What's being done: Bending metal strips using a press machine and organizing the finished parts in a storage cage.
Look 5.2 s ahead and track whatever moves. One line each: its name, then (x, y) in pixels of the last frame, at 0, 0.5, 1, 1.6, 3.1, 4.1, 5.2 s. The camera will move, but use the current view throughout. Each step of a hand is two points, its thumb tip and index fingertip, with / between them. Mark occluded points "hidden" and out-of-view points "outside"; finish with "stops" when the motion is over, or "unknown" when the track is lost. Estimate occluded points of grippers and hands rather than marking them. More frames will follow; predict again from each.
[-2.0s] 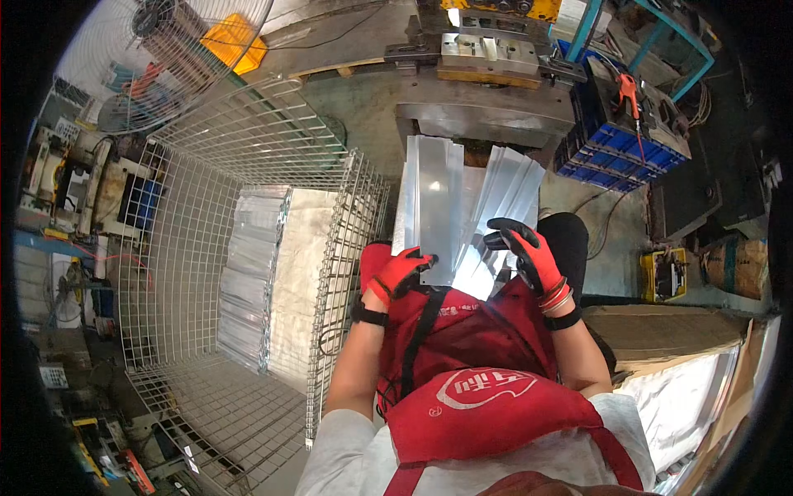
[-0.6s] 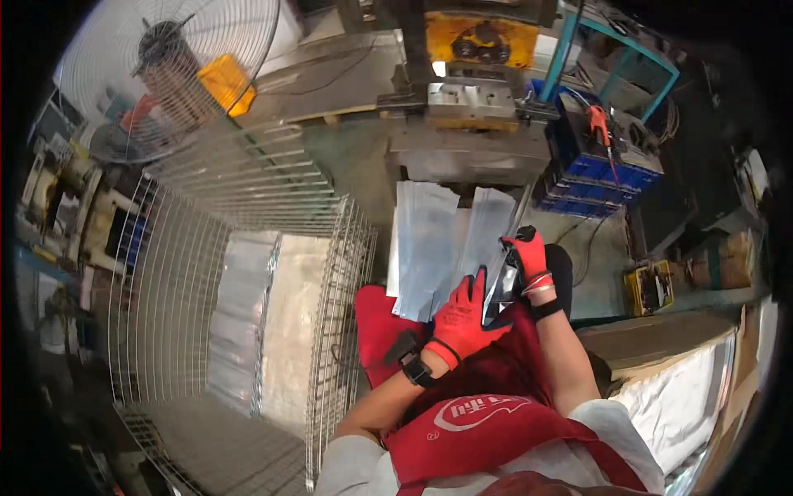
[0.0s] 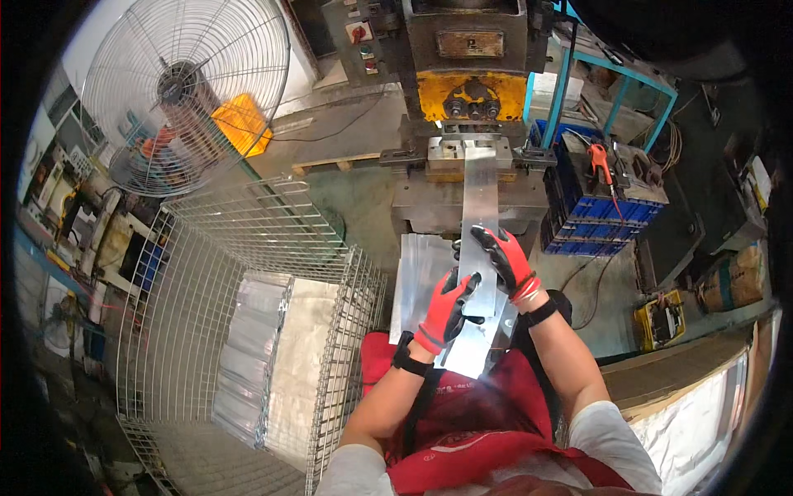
flat silver metal strip: (478, 236) (476, 223) (476, 225) (477, 228) (485, 261) (474, 226) (477, 225)
left hand: (481, 307)/(475, 273) (479, 265)/(489, 268) (477, 262)/(486, 263) (477, 259)/(490, 262) (422, 308)/(412, 284) (474, 266)/(482, 266) (475, 261)/(486, 262)
right hand: (481, 237)/(474, 236) (483, 222)/(472, 220) (483, 226)/(474, 225) (485, 225)/(476, 224) (490, 261)/(490, 260) (486, 220)/(482, 229) (486, 221)/(479, 224)

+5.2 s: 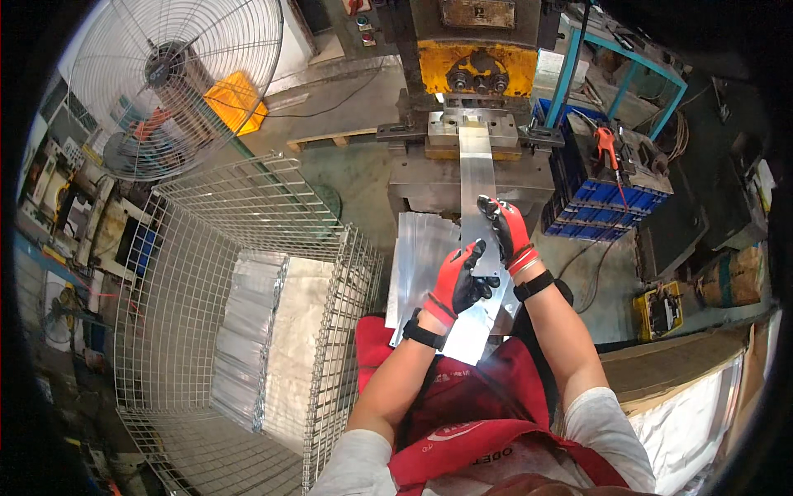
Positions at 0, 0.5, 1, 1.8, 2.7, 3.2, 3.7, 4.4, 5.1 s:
flat silver metal strip: (478, 205) (507, 279) (436, 272) hidden hidden hidden hidden hidden hidden
flat silver metal strip: hidden hidden hidden (497, 290) (509, 266) (478, 218) (478, 205) stops
left hand: (475, 243)/(486, 244) (472, 366)/(486, 337) (447, 342)/(415, 323) (477, 340)/(450, 312) (489, 346)/(475, 315) (476, 298)/(481, 277) (487, 289)/(490, 263) (477, 242)/(492, 255) (475, 240)/(489, 249)
right hand: (488, 201)/(480, 203) (522, 272)/(505, 264) (517, 284)/(496, 278) (491, 288)/(511, 273) (503, 274)/(491, 260) (497, 220)/(476, 206) (490, 199)/(475, 194) (486, 214)/(475, 211) (487, 220)/(476, 210)

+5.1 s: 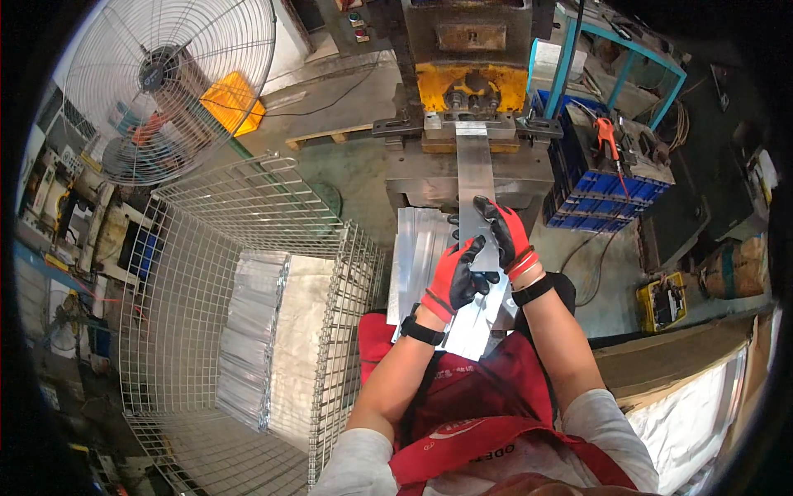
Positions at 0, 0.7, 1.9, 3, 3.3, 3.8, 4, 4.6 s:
flat silver metal strip: (476, 196) (496, 250) (475, 201) (476, 197) (476, 198) (501, 286) (487, 298) hidden
left hand: (475, 235)/(490, 244) (435, 317)/(434, 302) (472, 254)/(492, 260) (472, 242)/(488, 245) (472, 238)/(491, 243) (466, 373)/(483, 350) (471, 366)/(483, 348) (411, 306)/(408, 310)
right hand: (487, 213)/(476, 204) (498, 264)/(489, 226) (483, 180)/(478, 187) (487, 198)/(478, 200) (489, 197)/(478, 196) (531, 287)/(514, 270) (509, 292)/(490, 287) (491, 285)/(484, 272)

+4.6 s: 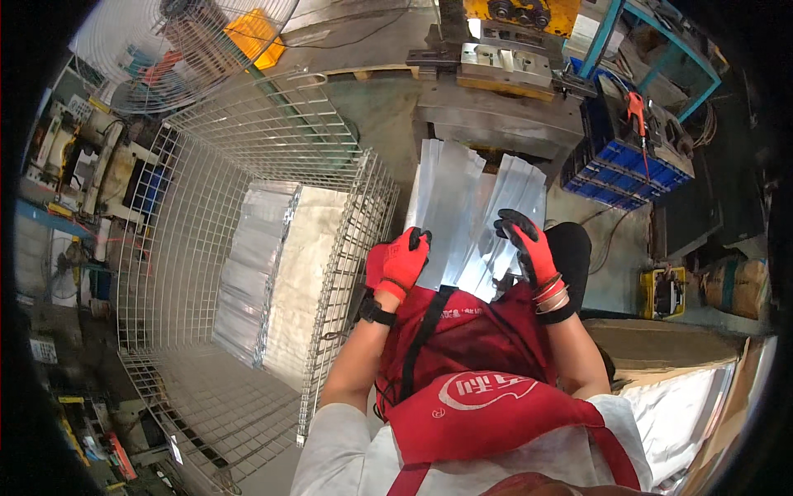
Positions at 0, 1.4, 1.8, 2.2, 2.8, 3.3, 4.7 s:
flat silver metal strip: hidden (523, 213) (517, 172) (510, 146) (508, 132) (507, 131) (547, 198)
left hand: (427, 237)/(423, 242) (504, 297)/(490, 239) (507, 245)/(517, 232) (507, 240)/(515, 206) (519, 222)/(510, 172) (521, 216)/(509, 171) (476, 267)/(481, 246)
right hand: (511, 226)/(505, 213) (520, 209)/(543, 180) (523, 179)/(520, 168) (519, 154)/(511, 151) (517, 140)/(507, 141) (515, 134)/(515, 149) (516, 227)/(511, 181)

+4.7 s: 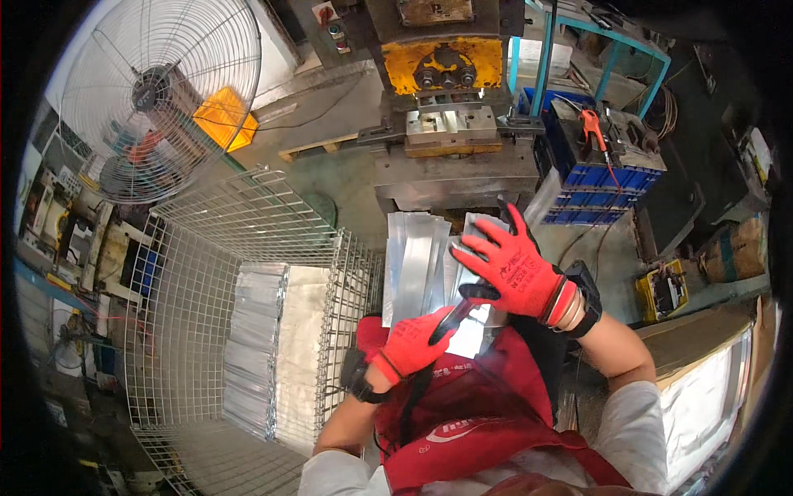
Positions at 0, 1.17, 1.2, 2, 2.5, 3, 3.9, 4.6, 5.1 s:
flat silver metal strip: (506, 254) (461, 201) (460, 202) (459, 196) (463, 194) (489, 267) hidden hidden hidden
stack of punched metal strips: (414, 267) (414, 267) (414, 267) (414, 267) (414, 267) (414, 267) (414, 267) (414, 283) (419, 283)
left hand: (450, 332)/(452, 311) (463, 268)/(465, 260) (462, 264)/(465, 260) (455, 240)/(458, 253) (460, 238)/(459, 250) (466, 354)/(471, 332) (425, 333)/(392, 319) (398, 341)/(402, 322) (426, 337)/(431, 324)
right hand: (477, 290)/(464, 250) (474, 185)/(463, 178) (474, 187)/(463, 179) (470, 196)/(469, 207) (476, 197)/(464, 193) (509, 279)/(495, 264) (458, 309)/(452, 295) (433, 318)/(427, 292) (436, 320)/(429, 286)

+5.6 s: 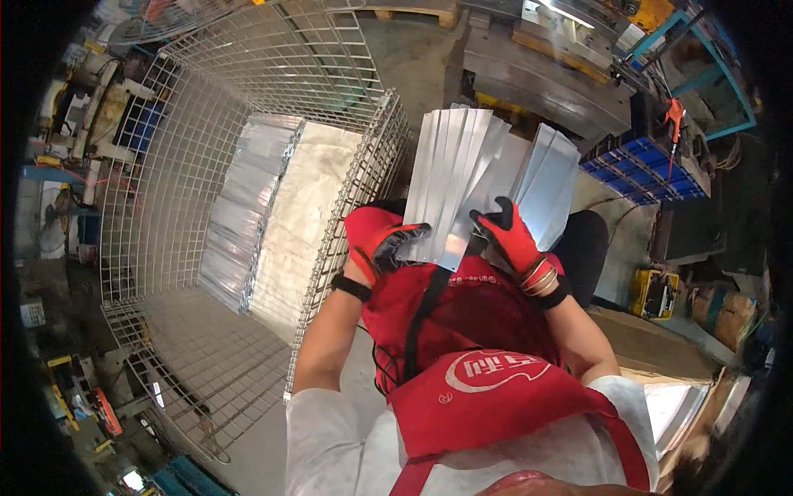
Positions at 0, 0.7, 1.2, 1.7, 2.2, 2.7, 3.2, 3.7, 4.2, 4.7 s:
stack of punched metal strips: (450, 186) (484, 209) (519, 220) (531, 180) (544, 184) (533, 217) (531, 211) (533, 182) (537, 184) (510, 127)
left hand: (415, 241)/(425, 228) (466, 310)/(463, 274) (492, 271)/(479, 219) (514, 180)/(505, 148) (511, 198)/(511, 165) (502, 239)/(501, 190) (498, 221)/(498, 185) (515, 172)/(520, 163) (507, 175)/(512, 166) (474, 173)/(468, 141)
right hand: (477, 228)/(490, 203) (510, 240)/(514, 216) (526, 255)/(539, 239) (544, 198)/(544, 192) (557, 208)/(559, 183) (548, 233)/(556, 205) (561, 225)/(558, 202) (561, 193)/(549, 179) (560, 200)/(555, 179) (532, 185)/(534, 150)

